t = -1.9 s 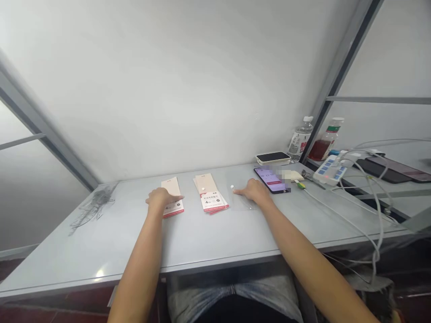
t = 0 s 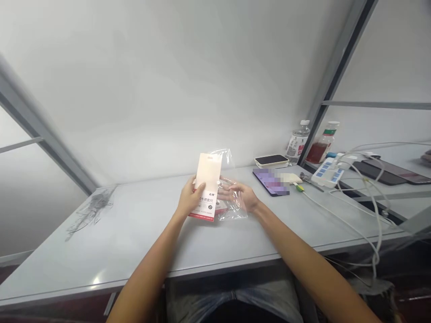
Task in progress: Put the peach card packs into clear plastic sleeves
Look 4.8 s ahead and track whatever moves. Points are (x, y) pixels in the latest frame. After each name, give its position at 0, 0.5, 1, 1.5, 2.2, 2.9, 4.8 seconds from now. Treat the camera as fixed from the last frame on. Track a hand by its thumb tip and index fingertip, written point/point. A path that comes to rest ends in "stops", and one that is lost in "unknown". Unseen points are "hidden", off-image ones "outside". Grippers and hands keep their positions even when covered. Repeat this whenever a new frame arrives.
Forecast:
peach card pack: (207, 186) (207, 187) (205, 186) (210, 185) (215, 185) (214, 191) hidden
clear plastic sleeve: (227, 184) (224, 189) (220, 191) (213, 185) (217, 185) (214, 190) hidden
left hand: (206, 184)/(202, 176) (203, 183)/(198, 175) (198, 178)/(196, 175) (196, 177)/(198, 174) (197, 177)/(203, 180) (209, 186)/(209, 195) (187, 184)/(186, 195)
right hand: (230, 188)/(218, 177) (222, 187)/(212, 191) (222, 183)/(212, 183) (215, 189)/(208, 192) (217, 191)/(213, 193) (214, 197)/(211, 197) unknown

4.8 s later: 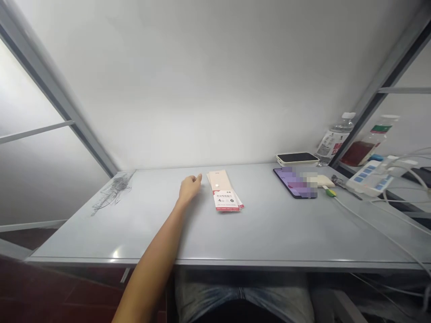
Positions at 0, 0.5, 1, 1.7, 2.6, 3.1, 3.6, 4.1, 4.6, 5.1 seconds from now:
peach card pack: (223, 190) (223, 190) (223, 190) (231, 182) (226, 197) (228, 195) (228, 195) (228, 195) (227, 195) (224, 189)
clear plastic sleeve: (223, 190) (223, 190) (223, 190) (229, 182) (226, 197) (228, 195) (228, 195) (228, 195) (227, 195) (224, 189)
left hand: (201, 174)/(200, 185) (203, 175)/(201, 186) (216, 183)/(210, 192) (222, 180)/(217, 179) (218, 185)/(213, 183) (208, 177)/(206, 183) (209, 176)/(208, 184) (218, 184)/(212, 193) (218, 184)/(213, 193) (223, 185)/(215, 187)

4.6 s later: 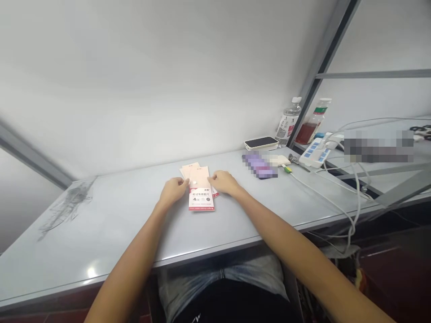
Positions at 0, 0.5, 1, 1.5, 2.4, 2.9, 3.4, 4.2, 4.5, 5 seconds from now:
peach card pack: (200, 188) (196, 183) (197, 181) (197, 183) (201, 188) (203, 186) (207, 191) (206, 177) stops
clear plastic sleeve: (200, 188) (196, 183) (196, 181) (196, 183) (200, 188) (203, 187) (206, 192) (205, 177) stops
left hand: (189, 180)/(185, 190) (194, 180)/(186, 183) (191, 175)/(189, 179) (193, 176)/(189, 187) (193, 178)/(191, 188) (196, 183)/(194, 188) (198, 190)/(197, 194) (188, 176)/(188, 174) (188, 179)/(191, 174) (193, 176)/(194, 177)
right hand: (209, 179)/(214, 185) (201, 180)/(208, 176) (195, 178)/(197, 179) (196, 182)/(196, 186) (196, 182)/(196, 186) (198, 182)/(195, 184) (202, 186)/(206, 190) (201, 175)/(199, 174) (201, 174)/(200, 168) (200, 174)/(199, 170)

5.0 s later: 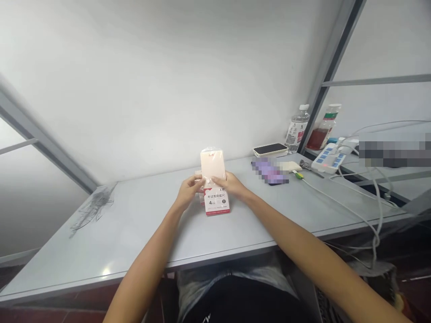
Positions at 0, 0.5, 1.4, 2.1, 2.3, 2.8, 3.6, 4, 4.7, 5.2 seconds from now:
peach card pack: (215, 182) (181, 185) (174, 191) (174, 191) (174, 191) (174, 191) (174, 191) (174, 191) hidden hidden
clear plastic sleeve: (215, 180) (235, 183) (241, 184) (241, 184) (241, 184) (241, 184) (241, 184) (241, 184) (241, 184) hidden
peach card pack: (200, 177) (200, 177) (205, 185) (214, 176) (210, 180) (214, 186) (212, 176) (211, 176) (179, 187) (173, 192)
clear plastic sleeve: hidden (208, 186) (205, 185) (214, 176) (210, 180) (214, 186) (211, 176) (212, 175) (243, 179) (244, 182)
left hand: (205, 180)/(205, 181) (173, 180)/(174, 181) (201, 187)/(197, 190) (204, 183)/(202, 191) (204, 182)/(203, 185) (206, 187)/(206, 188) (197, 179)/(195, 185) (199, 179)/(200, 177) (172, 183)/(169, 187) (209, 189)/(199, 193)
right hand: (212, 178)/(210, 175) (232, 173)/(235, 170) (223, 172)/(224, 175) (212, 179)/(213, 177) (210, 186)/(208, 187) (214, 189)/(213, 192) (210, 183)/(209, 182) (210, 182)/(209, 174) (241, 169)/(240, 168) (243, 168)/(243, 166)

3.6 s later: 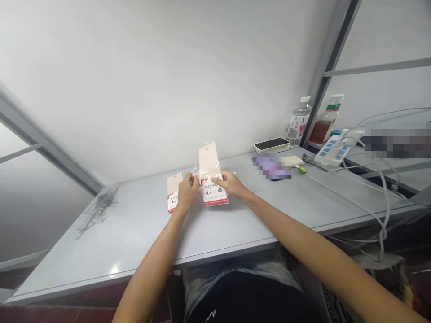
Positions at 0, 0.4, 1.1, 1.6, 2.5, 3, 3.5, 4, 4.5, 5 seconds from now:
peach card pack: (212, 174) (211, 174) (181, 186) (175, 191) stops
clear plastic sleeve: (211, 174) (212, 173) (244, 176) (245, 179) (245, 179) (245, 179) (245, 179) (245, 179) (245, 179) hidden
peach card pack: (218, 200) (218, 200) (218, 200) (218, 200) (212, 176) (213, 182) (215, 186) (214, 188) (212, 188) (209, 176)
clear plastic sleeve: hidden hidden (212, 187) (212, 187) (212, 176) (213, 182) (215, 186) (214, 188) (213, 188) (209, 176)
left hand: (197, 177)/(196, 183) (199, 178)/(200, 176) (173, 183)/(170, 187) (210, 187)/(201, 191) (207, 181)/(201, 190) (207, 182)/(206, 185) (206, 185)/(207, 189) (205, 187)/(204, 189) (204, 187)/(203, 190) (197, 179)/(198, 184)
right hand: (210, 181)/(210, 180) (211, 180)/(209, 172) (242, 166)/(241, 164) (243, 164)/(244, 162) (213, 182)/(210, 180) (216, 186)/(210, 184) (216, 189)/(212, 190) (214, 190)/(209, 191) (212, 191)/(209, 193) (210, 182)/(208, 179)

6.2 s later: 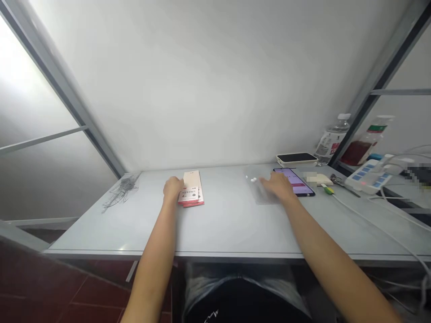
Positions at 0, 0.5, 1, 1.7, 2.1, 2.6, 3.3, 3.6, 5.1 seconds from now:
peach card pack: (191, 186) (193, 187) (193, 187) (191, 184) (203, 170) (223, 181) (223, 186) (220, 177) (227, 185)
clear plastic sleeve: (263, 186) (265, 186) (265, 186) (264, 184) (265, 179) (248, 176) (248, 172) (244, 183) (233, 192)
left hand: (184, 183)/(181, 185) (191, 171)/(191, 177) (199, 175)/(193, 180) (193, 185)/(184, 187) (206, 173)/(207, 172) (225, 181)/(224, 178) (226, 184)/(226, 180) (221, 178)/(217, 175) (225, 180)/(221, 182)
right hand: (261, 178)/(268, 177) (263, 169)/(261, 173) (265, 172)/(267, 176) (266, 180)/(268, 185) (264, 165)/(262, 168) (249, 168)/(251, 171) (254, 167)/(247, 159) (247, 169)/(238, 164) (233, 180)/(228, 179)

